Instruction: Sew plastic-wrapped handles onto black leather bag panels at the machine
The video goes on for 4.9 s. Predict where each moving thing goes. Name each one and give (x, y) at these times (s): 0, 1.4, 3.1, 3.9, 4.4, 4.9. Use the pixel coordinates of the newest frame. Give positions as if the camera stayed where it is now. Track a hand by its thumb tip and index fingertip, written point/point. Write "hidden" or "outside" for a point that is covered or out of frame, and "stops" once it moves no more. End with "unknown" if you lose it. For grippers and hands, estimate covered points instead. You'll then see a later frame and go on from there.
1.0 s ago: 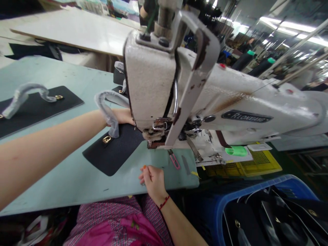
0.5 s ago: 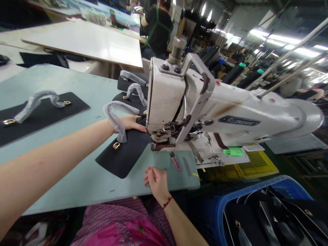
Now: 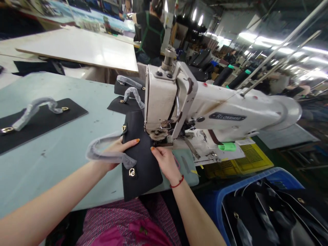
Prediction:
black leather bag panel with plastic-wrapped handle: (138, 150) (137, 147) (142, 156) (139, 152) (138, 143) (136, 138)
left hand: (141, 143)/(143, 139) (140, 141)/(143, 141) (147, 165)/(149, 150) (146, 154)/(146, 146) (144, 140)/(144, 136) (140, 132)/(135, 128)
right hand: (152, 148)/(155, 159) (149, 148)/(154, 160) (159, 143)/(161, 149) (159, 144)/(158, 147) (157, 148)/(154, 156) (153, 152)/(150, 160)

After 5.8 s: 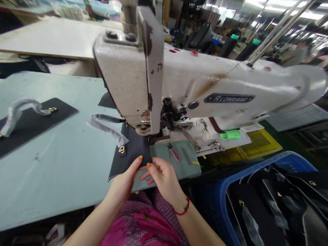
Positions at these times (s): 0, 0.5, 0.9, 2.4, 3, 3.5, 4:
black leather bag panel with plastic-wrapped handle: (129, 146) (130, 146) (130, 143) (119, 128) (113, 138) (107, 148) (109, 147)
right hand: (147, 164)/(141, 164) (149, 159)/(151, 169) (148, 155)/(150, 164) (152, 163)/(149, 170) (153, 165)/(152, 169) (141, 139)/(141, 153) (140, 141)/(145, 155)

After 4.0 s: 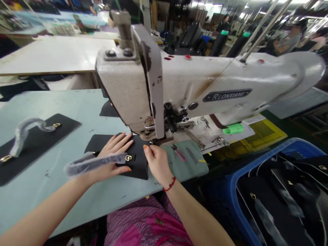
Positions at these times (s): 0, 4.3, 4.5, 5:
black leather bag panel with plastic-wrapped handle: (116, 156) (86, 161) (94, 172) (101, 169)
left hand: (132, 167)/(133, 140) (121, 158)/(118, 135) (123, 162)/(120, 146) (150, 172)/(151, 160)
right hand: (145, 146)/(151, 158) (327, 53)/outside (204, 138)/(197, 130) (159, 142)/(159, 142)

